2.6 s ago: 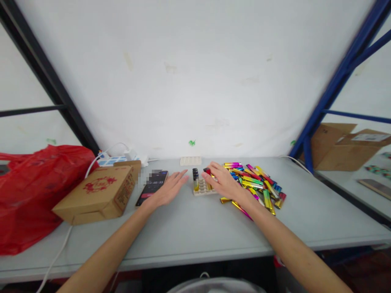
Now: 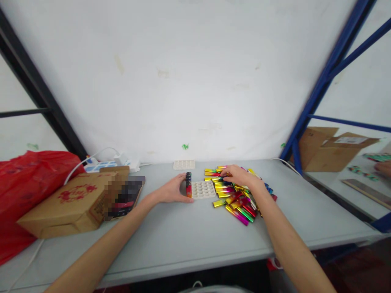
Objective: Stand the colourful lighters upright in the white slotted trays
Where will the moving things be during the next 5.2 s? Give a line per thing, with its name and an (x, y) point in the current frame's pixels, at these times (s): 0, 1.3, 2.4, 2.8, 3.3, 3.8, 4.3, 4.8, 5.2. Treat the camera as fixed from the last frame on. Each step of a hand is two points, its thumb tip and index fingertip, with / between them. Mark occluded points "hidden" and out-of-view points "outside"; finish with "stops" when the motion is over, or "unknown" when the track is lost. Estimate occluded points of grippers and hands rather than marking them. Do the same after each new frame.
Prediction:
white slotted tray: (202, 190) (196, 195) (197, 197) (197, 196) (197, 195) (197, 196) stops
blue and gold lighter: (225, 177) (208, 174) (194, 182) stops
magenta and gold lighter: hidden hidden hidden hidden (222, 170) (221, 170) (220, 162) (210, 173) (206, 177)
left hand: (192, 202)/(191, 179) (185, 207)/(188, 184) (186, 208)/(190, 184) (186, 207)/(190, 183) (186, 208)/(189, 183) (186, 208)/(189, 183) (187, 207)/(189, 183) stops
right hand: (224, 179)/(220, 178) (199, 170)/(208, 181) (193, 181)/(196, 184) (196, 183)/(194, 181) (223, 171)/(221, 168) (220, 170)/(220, 171) (219, 163)/(217, 163) (205, 166)/(204, 173) (195, 174)/(208, 184)

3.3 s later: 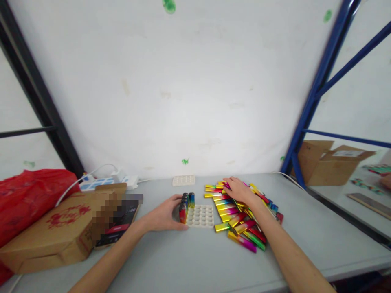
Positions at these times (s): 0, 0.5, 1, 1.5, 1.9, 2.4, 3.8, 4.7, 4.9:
magenta and gold lighter: (224, 186) (222, 185) (222, 178) (211, 190) (208, 194) (206, 193) (193, 201) stops
magenta and gold lighter: hidden hidden hidden hidden hidden hidden (229, 185) (208, 190) (205, 194)
right hand: (225, 186)/(223, 183) (222, 186)/(222, 186) (221, 178)/(219, 178) (207, 182)/(205, 189) (196, 191)/(209, 202) (196, 191)/(204, 200) (225, 185)/(222, 182) (206, 184)/(204, 190) (205, 184)/(204, 195)

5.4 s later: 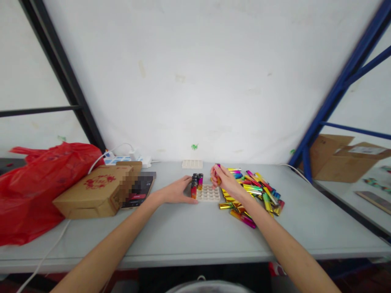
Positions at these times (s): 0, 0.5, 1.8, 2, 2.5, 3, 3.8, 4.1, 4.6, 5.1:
magenta and gold lighter: (218, 174) (217, 176) (200, 185) stops
silver and gold lighter: hidden hidden hidden hidden hidden hidden (238, 170) (237, 161) (219, 169) (216, 177)
right hand: (214, 166)/(212, 175) (209, 172)/(217, 182) (197, 188)/(203, 189) (203, 182)/(210, 187) (239, 170)/(236, 167) unknown

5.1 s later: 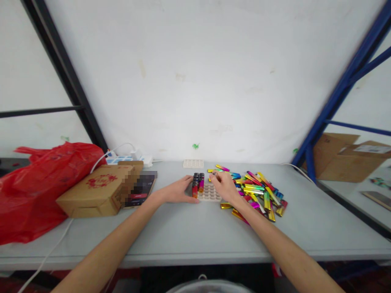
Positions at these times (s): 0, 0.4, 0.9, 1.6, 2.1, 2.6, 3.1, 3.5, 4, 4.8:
silver and gold lighter: (217, 177) (214, 175) (206, 190) (201, 190) stops
red and gold lighter: hidden hidden hidden hidden hidden hidden (256, 174) (254, 174) (239, 170) (214, 170)
right hand: (209, 174)/(217, 183) (206, 173)/(212, 181) (200, 183)/(212, 192) (198, 189)/(208, 193) (214, 172)/(219, 180) (263, 177)/(263, 175) (252, 175)/(253, 177) (252, 175)/(252, 176) (236, 162)/(237, 164) (216, 169)/(219, 170)

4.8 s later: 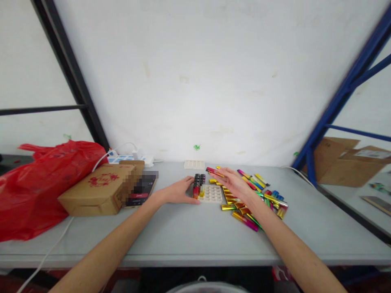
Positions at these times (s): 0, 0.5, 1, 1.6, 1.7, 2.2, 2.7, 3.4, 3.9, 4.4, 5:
red and gold lighter: (215, 172) (219, 181) (219, 179) (218, 176) (218, 176) (207, 192) (203, 192) stops
right hand: (217, 171)/(220, 172) (212, 173)/(214, 176) (209, 175)/(219, 186) (210, 173)/(217, 182) (210, 173)/(215, 182) (203, 186)/(212, 194) (202, 190)/(208, 195) (218, 174)/(218, 178) (233, 175)/(229, 175) (231, 175)/(229, 176) (224, 163)/(225, 173)

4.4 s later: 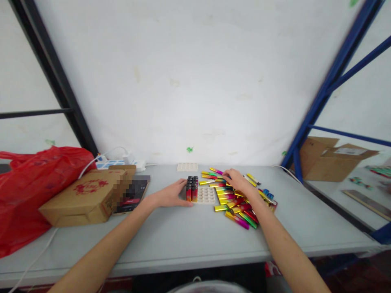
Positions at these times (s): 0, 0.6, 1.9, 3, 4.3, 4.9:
blue and gold lighter: (225, 177) (221, 173) (205, 180) (202, 184) stops
red and gold lighter: hidden hidden hidden hidden (217, 177) (218, 168)
right hand: (224, 176)/(223, 177) (216, 165)/(218, 174) (202, 176)/(208, 184) (216, 176)/(213, 176) (216, 180)/(216, 178) (217, 166)/(218, 166)

